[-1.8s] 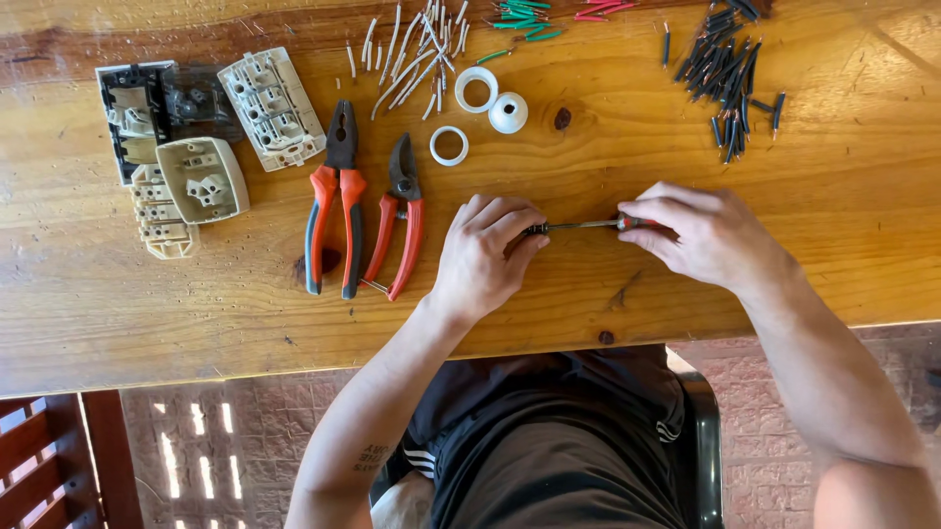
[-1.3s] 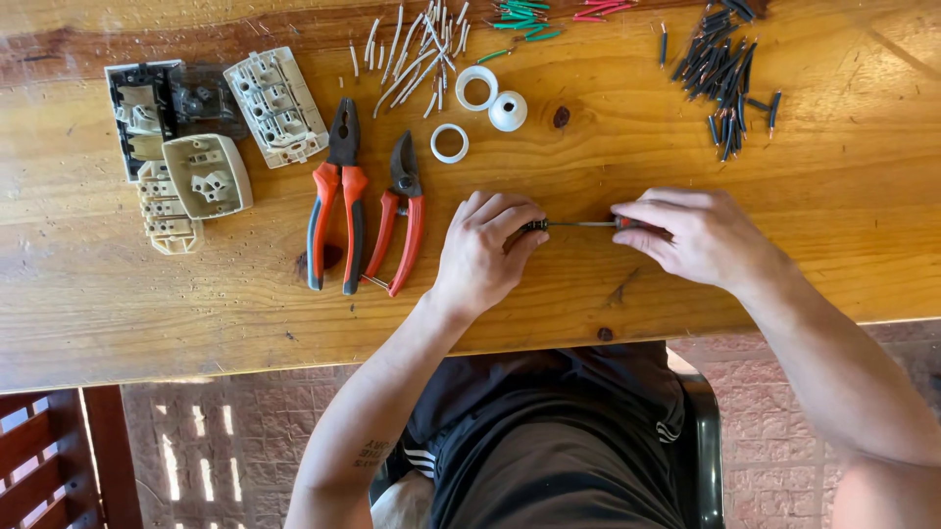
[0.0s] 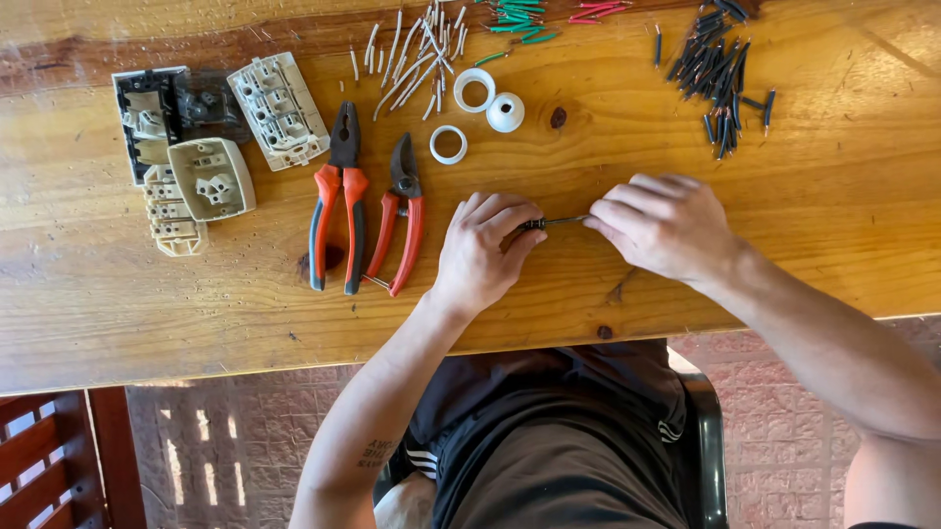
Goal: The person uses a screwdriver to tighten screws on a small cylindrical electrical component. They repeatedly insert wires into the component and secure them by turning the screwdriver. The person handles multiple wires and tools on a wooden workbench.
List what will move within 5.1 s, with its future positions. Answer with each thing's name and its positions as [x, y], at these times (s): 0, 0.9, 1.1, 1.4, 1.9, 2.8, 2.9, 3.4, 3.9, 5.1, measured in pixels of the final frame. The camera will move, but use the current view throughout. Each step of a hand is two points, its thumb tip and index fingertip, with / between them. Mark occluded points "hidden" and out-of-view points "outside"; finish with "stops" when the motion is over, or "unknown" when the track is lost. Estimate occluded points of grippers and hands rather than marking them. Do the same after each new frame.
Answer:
red-handled tester screwdriver: [620, 219] [618, 233] [619, 232] [620, 226] [621, 219] [620, 227] [620, 228] [619, 227] [629, 184] [656, 175]
black and metal cylindrical lamp socket: [531, 225] [530, 226] [530, 227] [530, 225] [530, 226] [530, 224] [529, 224] [530, 226] [528, 222] [533, 171]
left hand: [540, 232]/[540, 215] [540, 232]/[539, 217] [539, 234]/[540, 217] [538, 233]/[539, 216] [537, 234]/[540, 215] [538, 233]/[539, 216] [538, 233]/[539, 216] [537, 235]/[538, 218] [537, 232]/[533, 203] [539, 184]/[537, 164]
right hand: [594, 215]/[596, 214] [569, 223]/[590, 249] [564, 226]/[588, 248] [574, 226]/[590, 226] [568, 223]/[576, 217] [575, 222]/[575, 226] [575, 223]/[574, 225] [562, 224]/[578, 237] [578, 189]/[579, 167] [667, 195]/[666, 172]

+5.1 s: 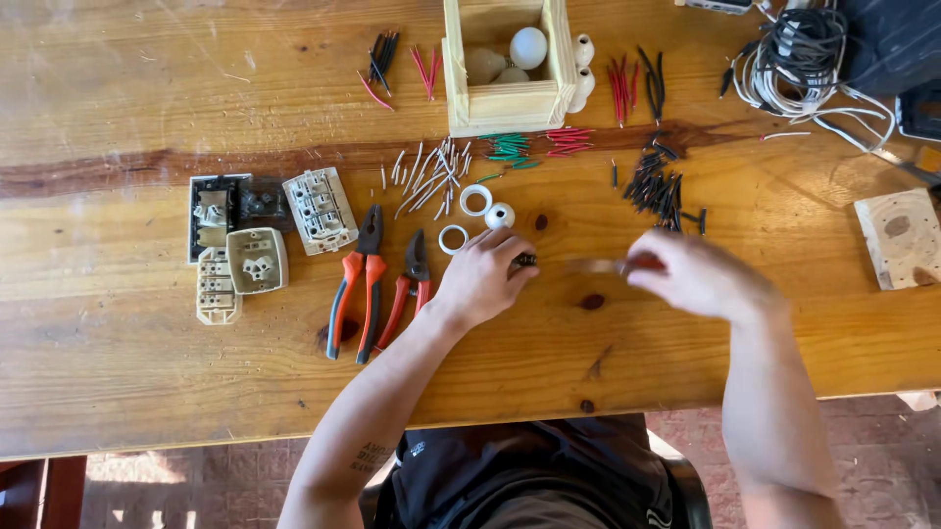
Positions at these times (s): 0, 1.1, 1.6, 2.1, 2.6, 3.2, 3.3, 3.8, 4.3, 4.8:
red-handled tester screwdriver: [623, 266] [595, 263] stops
right hand: [633, 282]/[632, 264] [595, 278]/[589, 259] [595, 277]/[586, 261] [580, 289]/[574, 251] [585, 279]/[586, 264] [584, 268]/[582, 268] [581, 276]/[582, 271] [578, 267]/[574, 264] [570, 270]/[567, 268] [568, 267]/[567, 267]

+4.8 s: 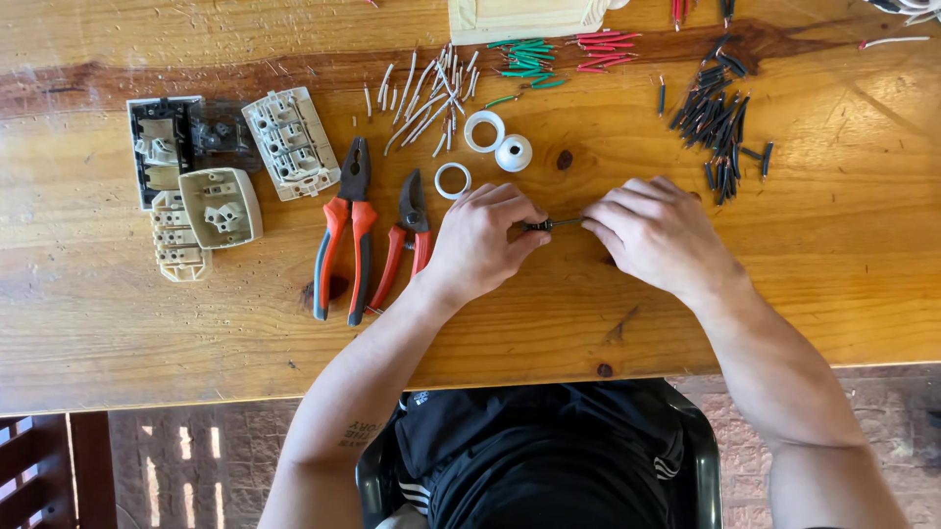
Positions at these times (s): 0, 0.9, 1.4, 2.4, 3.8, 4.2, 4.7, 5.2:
red-handled tester screwdriver: [619, 217] [630, 197] [628, 194] [628, 194] [628, 194] [628, 194] [628, 194] [670, 175]
left hand: [540, 235]/[538, 224] [537, 232]/[538, 211] [528, 233]/[533, 208] [526, 234]/[532, 212] [533, 239]/[538, 213] [538, 237]/[547, 205] stops
right hand: [593, 218]/[593, 219] [579, 212]/[576, 194] [548, 224]/[558, 233] [564, 220]/[566, 218] [550, 229]/[547, 229] [551, 228]/[557, 223] [658, 229]/[665, 177] [708, 187]/[744, 153]

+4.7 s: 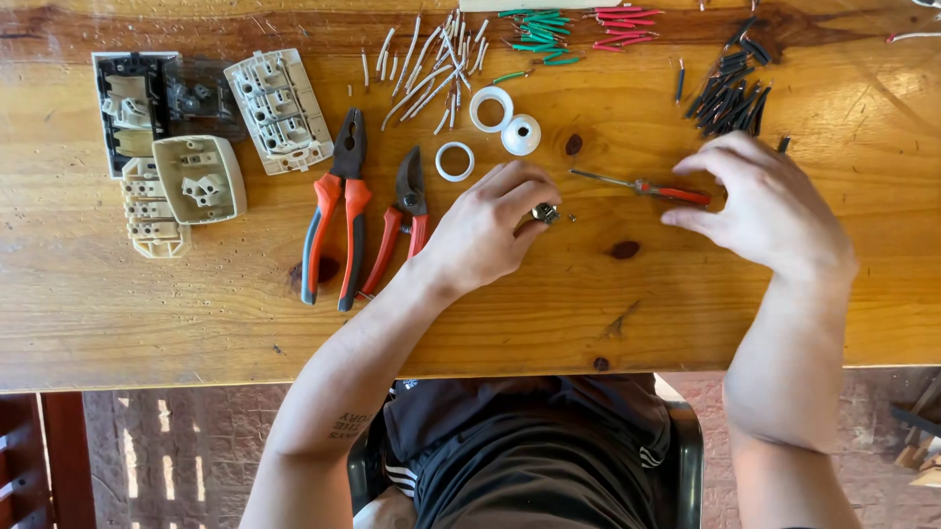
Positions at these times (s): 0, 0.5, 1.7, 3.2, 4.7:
red-handled tester screwdriver: [641, 185] [690, 169] [615, 239] [556, 215] [585, 162]
left hand: [539, 223]/[554, 202] [535, 223]/[556, 196] [535, 225]/[547, 194] [538, 213]/[536, 193] [538, 221]/[528, 198]
right hand: [667, 223]/[677, 169] [728, 184]/[769, 148] [635, 263]/[661, 248] [529, 219]/[552, 189] [545, 142]/[576, 122]

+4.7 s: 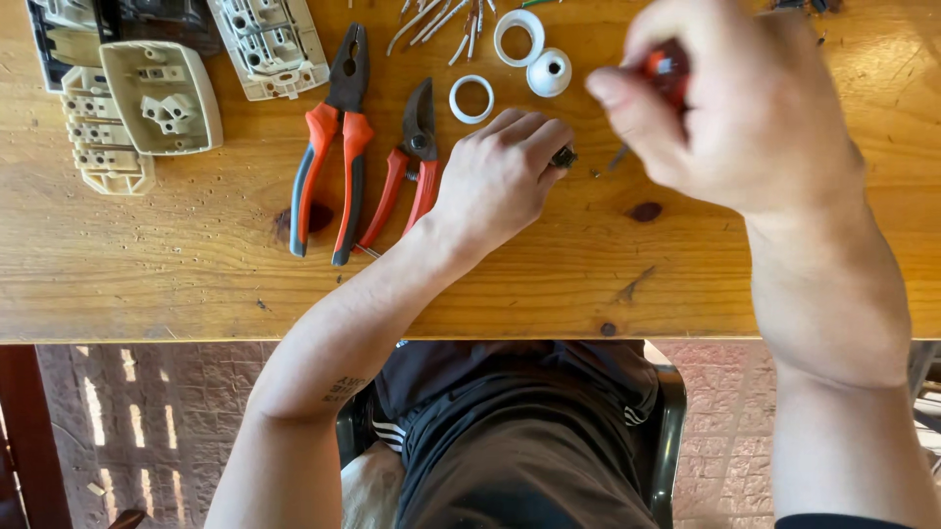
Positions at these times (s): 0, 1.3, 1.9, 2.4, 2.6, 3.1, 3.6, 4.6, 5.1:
red-handled tester screwdriver: [650, 100] [645, 223] [632, 223] [630, 221] [630, 228] [630, 231] [686, 152] stops
black and metal cylindrical lamp socket: [562, 157] [557, 183] [559, 185] [562, 185] [562, 183] [562, 183] [567, 178] [586, 166] [593, 169]
left hand: [559, 173]/[553, 145] [561, 201]/[551, 172] [562, 201]/[546, 176] [565, 199]/[547, 179] [569, 201]/[545, 179] [566, 204]/[554, 167] [558, 182]/[558, 165] [553, 161]/[554, 142] [567, 184]/[563, 164]
right hand: [598, 73]/[639, 51] [637, 245]/[641, 207] [648, 236]/[617, 197] [618, 240]/[616, 199] [616, 237]/[613, 202] [620, 236]/[611, 207] [686, 174]/[681, 145] [588, 181]/[582, 150] [582, 185]/[606, 161]

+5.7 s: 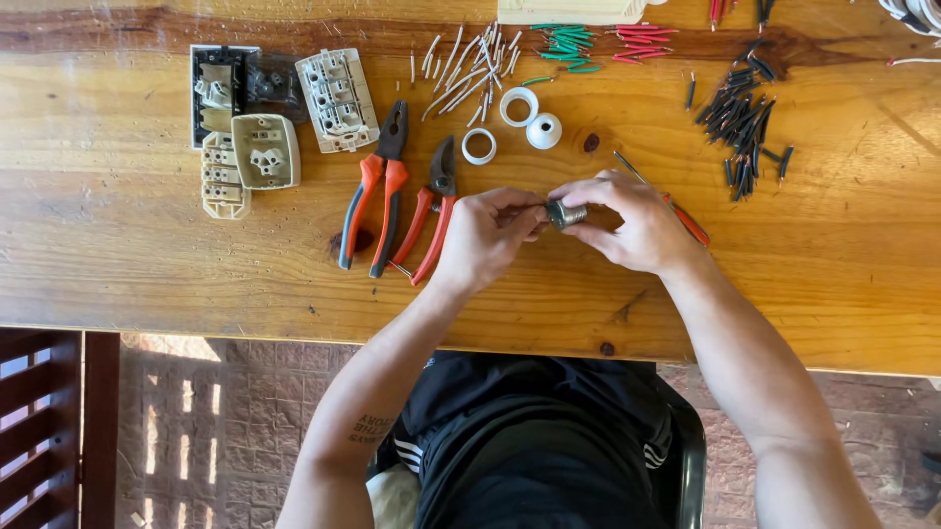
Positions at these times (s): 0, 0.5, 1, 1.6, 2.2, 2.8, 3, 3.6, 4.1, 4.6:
black and metal cylindrical lamp socket: [566, 213] [554, 214] [603, 207] [595, 216] [587, 246] stops
left hand: [541, 214]/[545, 203] [528, 190]/[551, 180] [546, 207]/[549, 192] [589, 229]/[595, 194] [581, 268]/[580, 226] [585, 265]/[582, 226] stops
right hand: [557, 229]/[561, 202] [553, 215]/[536, 198] [592, 232]/[615, 192] [591, 238]/[603, 206] [584, 273]/[600, 237] [585, 273]/[598, 236] [584, 269]/[597, 236] [587, 257]/[586, 237] [596, 250]/[584, 241] [593, 252]/[583, 241]

